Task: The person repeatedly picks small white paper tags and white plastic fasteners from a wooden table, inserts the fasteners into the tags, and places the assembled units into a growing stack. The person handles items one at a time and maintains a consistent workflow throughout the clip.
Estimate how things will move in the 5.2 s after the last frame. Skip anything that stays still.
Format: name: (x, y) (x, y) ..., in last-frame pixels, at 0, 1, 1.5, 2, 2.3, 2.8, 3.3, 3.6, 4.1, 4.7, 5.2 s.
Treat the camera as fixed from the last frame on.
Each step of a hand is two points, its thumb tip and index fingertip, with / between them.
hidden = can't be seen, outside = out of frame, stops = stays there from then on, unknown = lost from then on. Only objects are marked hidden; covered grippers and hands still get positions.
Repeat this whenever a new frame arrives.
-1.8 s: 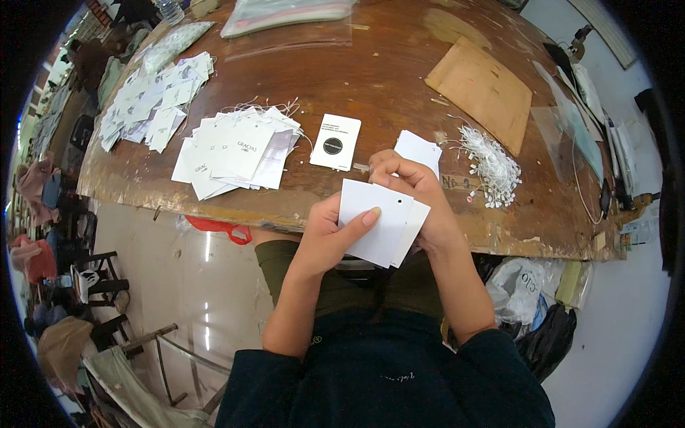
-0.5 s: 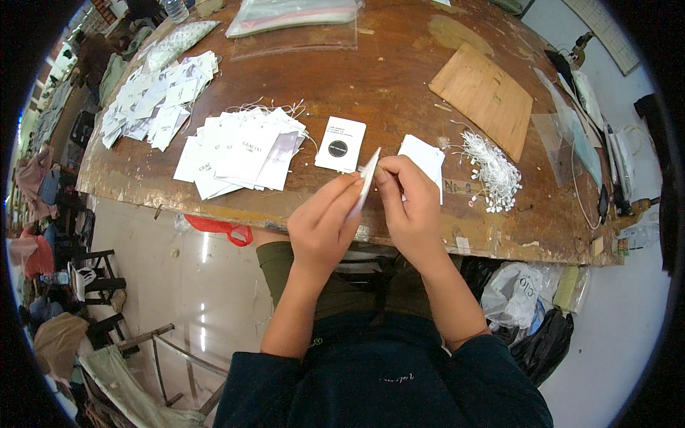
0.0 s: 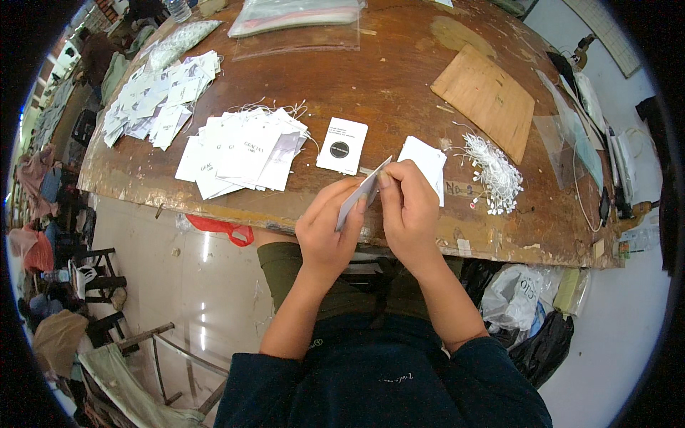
pair of white paper tags: (362, 193) (366, 191) (329, 196) (262, 147) stops
white tag with black circle: (342, 147) (342, 147) (342, 147) (343, 143) (340, 148) (345, 194) (346, 189) (367, 202) (371, 195) (376, 193) (368, 185)
plain-backed white tag: (422, 164) (422, 164) (422, 164) (422, 164) (422, 164) (415, 168) (405, 176) (361, 207) (361, 201) (368, 198) (359, 191)
bunch of white string fasteners: (493, 172) (493, 172) (493, 172) (493, 172) (493, 172) (493, 172) (493, 172) (493, 172) (493, 172) (493, 172) (469, 145)
left hand: (362, 198)/(357, 186) (363, 199)/(362, 186) (333, 205)/(348, 194) (300, 174)/(291, 154) (307, 173)/(301, 151) (339, 180)/(343, 167) (319, 170)/(345, 161) (356, 200)/(364, 182) (365, 197)/(369, 187) (369, 193)/(369, 182) (358, 185)/(356, 175)
right hand: (382, 177)/(381, 176) (384, 178)/(385, 176) (401, 107)/(404, 117) (348, 173)/(355, 134) (350, 188)/(351, 142) (407, 200)/(422, 158) (401, 217)/(411, 158) (358, 234)/(363, 168) (400, 171)/(389, 174) (396, 177)/(395, 171) (480, 140)/(484, 142)

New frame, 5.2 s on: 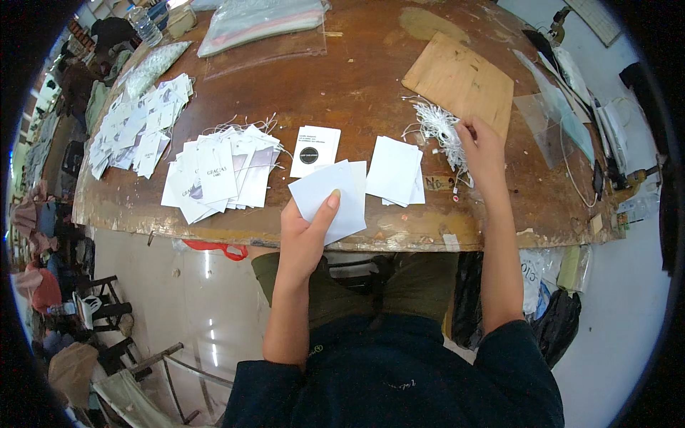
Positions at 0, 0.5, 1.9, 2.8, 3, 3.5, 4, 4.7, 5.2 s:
white tag with black circle: (341, 193) (334, 193) (336, 220) (359, 229) (367, 235) (323, 201) (309, 201) (240, 198) (240, 198)
plain-backed white tag: (329, 202) (321, 203) (314, 230) (338, 240) (348, 245) (311, 209) (298, 214) hidden hidden
white tag with black circle: (315, 152) (315, 152) (315, 152) (315, 152) (315, 152) (315, 152) (315, 152) (314, 151) (308, 183)
white string fastener: hidden hidden (347, 153) (356, 177) (381, 186) (338, 184) (336, 182) hidden hidden
left hand: (333, 193)/(332, 182) (329, 194)/(329, 181) (328, 221)/(328, 185) (343, 236)/(348, 211) (352, 242)/(357, 220) (322, 202)/(317, 183) (317, 212)/(325, 191) (255, 187)/(245, 180) (302, 190)/(299, 169)
right hand: (458, 129)/(463, 131) (475, 121)/(474, 124) (368, 176)/(351, 161) (364, 187)/(354, 192) (405, 144)/(395, 149) (343, 189)/(345, 189) (337, 194)/(337, 197) (316, 178)/(324, 139) (323, 219)/(316, 171)

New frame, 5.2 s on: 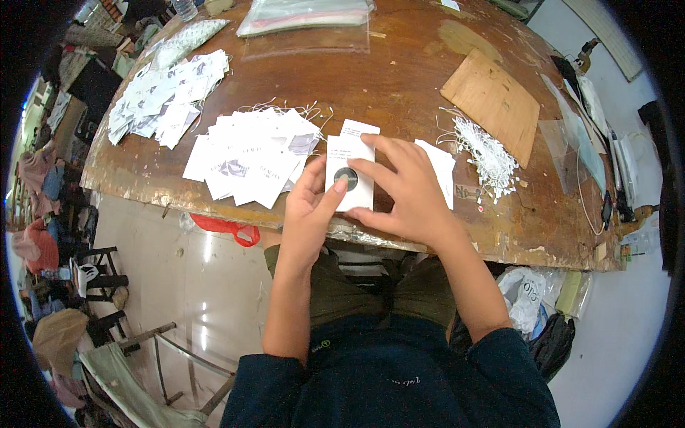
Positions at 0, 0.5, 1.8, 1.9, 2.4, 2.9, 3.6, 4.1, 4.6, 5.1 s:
white tag with black circle: (350, 173) (358, 184) (357, 175) (359, 175) (368, 177) (377, 179) (376, 182) stops
plain-backed white tag: (431, 170) (423, 169) (377, 183) (371, 184) (371, 187) (374, 188) (368, 188) stops
left hand: (341, 179)/(338, 159) (355, 188)/(353, 174) (332, 171)/(346, 162) (344, 174)/(360, 165) (354, 180)/(363, 171) (354, 180)/(366, 171) (366, 176)/(368, 169) (361, 179)/(362, 172) stops
right hand: (358, 211)/(357, 163) (415, 197)/(420, 162) (382, 218)/(388, 147) (371, 227)/(365, 159) (400, 160)/(392, 157) (398, 158)/(398, 153) (440, 156)/(443, 146) (491, 135)/(489, 134) (561, 143)/(557, 131) (572, 151)/(571, 146)

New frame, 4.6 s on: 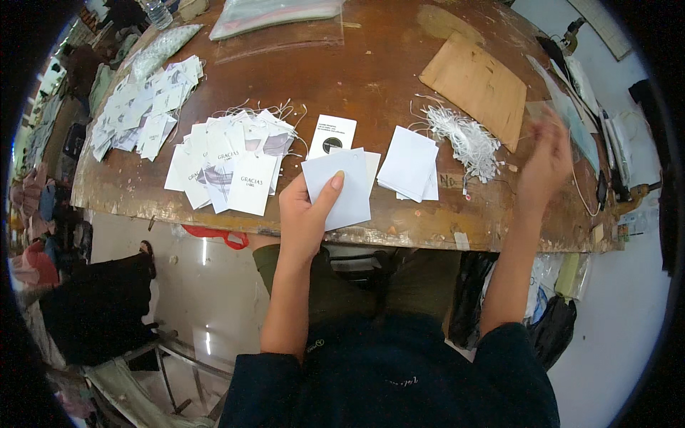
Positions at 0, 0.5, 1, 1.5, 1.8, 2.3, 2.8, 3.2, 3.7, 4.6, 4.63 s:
white tag with black circle: (353, 182) (352, 182) (353, 183) (335, 181) (321, 194) (222, 147) stops
plain-backed white tag: (337, 188) (336, 189) (341, 191) (330, 195) (317, 205) hidden hidden hidden hidden hidden hidden
white tag with black circle: (332, 142) (332, 142) (332, 142) (332, 142) (332, 142) (332, 139) (338, 133) (321, 187) (322, 185) (338, 189) (338, 190)
plain-backed white tag: (408, 164) (408, 164) (408, 164) (408, 164) (408, 164) (408, 164) (408, 164) (406, 161) (405, 159) (338, 200) (338, 201)
white string fastener: hidden (538, 139) (380, 169) (361, 161) (371, 136) hidden hidden hidden hidden hidden hidden
left hand: (338, 174)/(341, 166) (335, 175)/(337, 166) (341, 179)/(339, 169) (341, 200)/(346, 176) (319, 207)/(329, 185) (291, 174)/(277, 154) (286, 173)/(293, 152) (311, 174)/(321, 163) (305, 176)/(322, 165) (316, 184)/(335, 173) (316, 185)/(333, 173)
right hand: (551, 125)/(545, 112) (563, 133)/(561, 127) (394, 167)/(395, 166) (362, 169)/(360, 173) (376, 112)/(379, 122) (335, 164)/(340, 126) (343, 176)/(347, 128) (397, 194)/(408, 146) (403, 192)/(409, 149) (366, 169)/(356, 162) (369, 167)/(355, 167)

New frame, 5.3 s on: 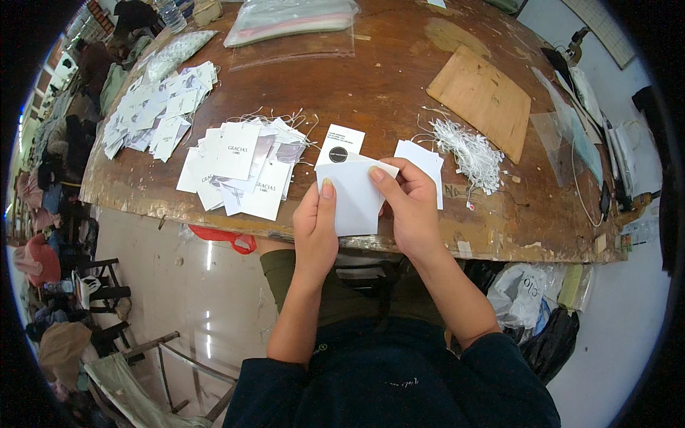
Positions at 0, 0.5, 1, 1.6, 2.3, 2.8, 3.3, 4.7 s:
white tag with black circle: (362, 185) (360, 193) (353, 193) stops
plain-backed white tag: (349, 199) (351, 201) (343, 199) (340, 199) (338, 202) (341, 203) (344, 200) (340, 214)
white string fastener: hidden hidden hidden hidden hidden hidden (505, 150) (366, 177)
bunch of white string fasteners: (471, 153) (471, 153) (471, 153) (471, 153) (476, 162) (459, 137) stops
left hand: (326, 185)/(346, 181) (356, 188)/(355, 180) (342, 185)/(339, 178) (340, 186)/(336, 177) (341, 190)/(334, 178) (339, 188)/(332, 176) (342, 185)/(339, 178) (353, 219)/(366, 201)
right hand: (374, 171)/(368, 169) (384, 169)/(368, 172) (475, 151)/(484, 145) (512, 127)/(504, 132) (497, 136)/(495, 139) (475, 115)/(468, 113) (512, 145)/(501, 138) (367, 167)/(378, 188)

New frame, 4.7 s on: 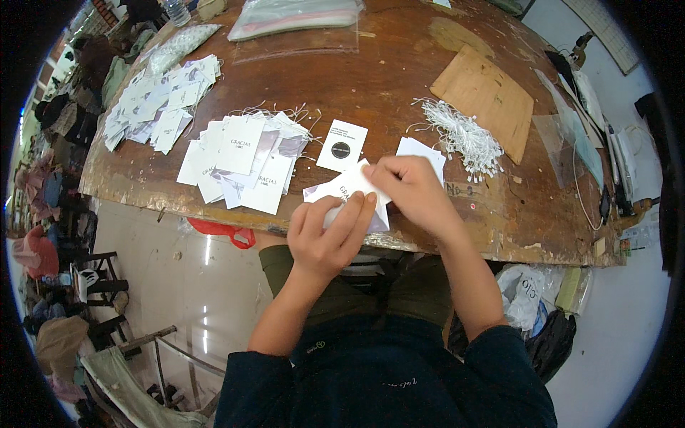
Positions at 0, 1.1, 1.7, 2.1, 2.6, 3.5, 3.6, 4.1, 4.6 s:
white tag with black circle: (352, 189) (249, 149) stops
white tag with black circle: (342, 147) (352, 183) (345, 184) stops
bunch of white string fasteners: (464, 138) (464, 138) (458, 137) (467, 139) (472, 141) (483, 144) (479, 151) (465, 146) hidden
left hand: (354, 215)/(368, 197) (338, 182)/(336, 155) (344, 180)/(339, 168) (346, 184)/(340, 170) (348, 186)/(343, 172) (347, 183)/(342, 172) (349, 180)/(344, 169) (351, 185)/(345, 173) (348, 186)/(343, 168)
right hand: (370, 163)/(381, 184) (357, 226)/(351, 181) (465, 121)/(466, 115) (489, 114)/(488, 113) (490, 114)/(488, 115) (509, 113)/(504, 122) (506, 108)/(503, 117) (493, 100)/(487, 107) (433, 123)/(441, 146)

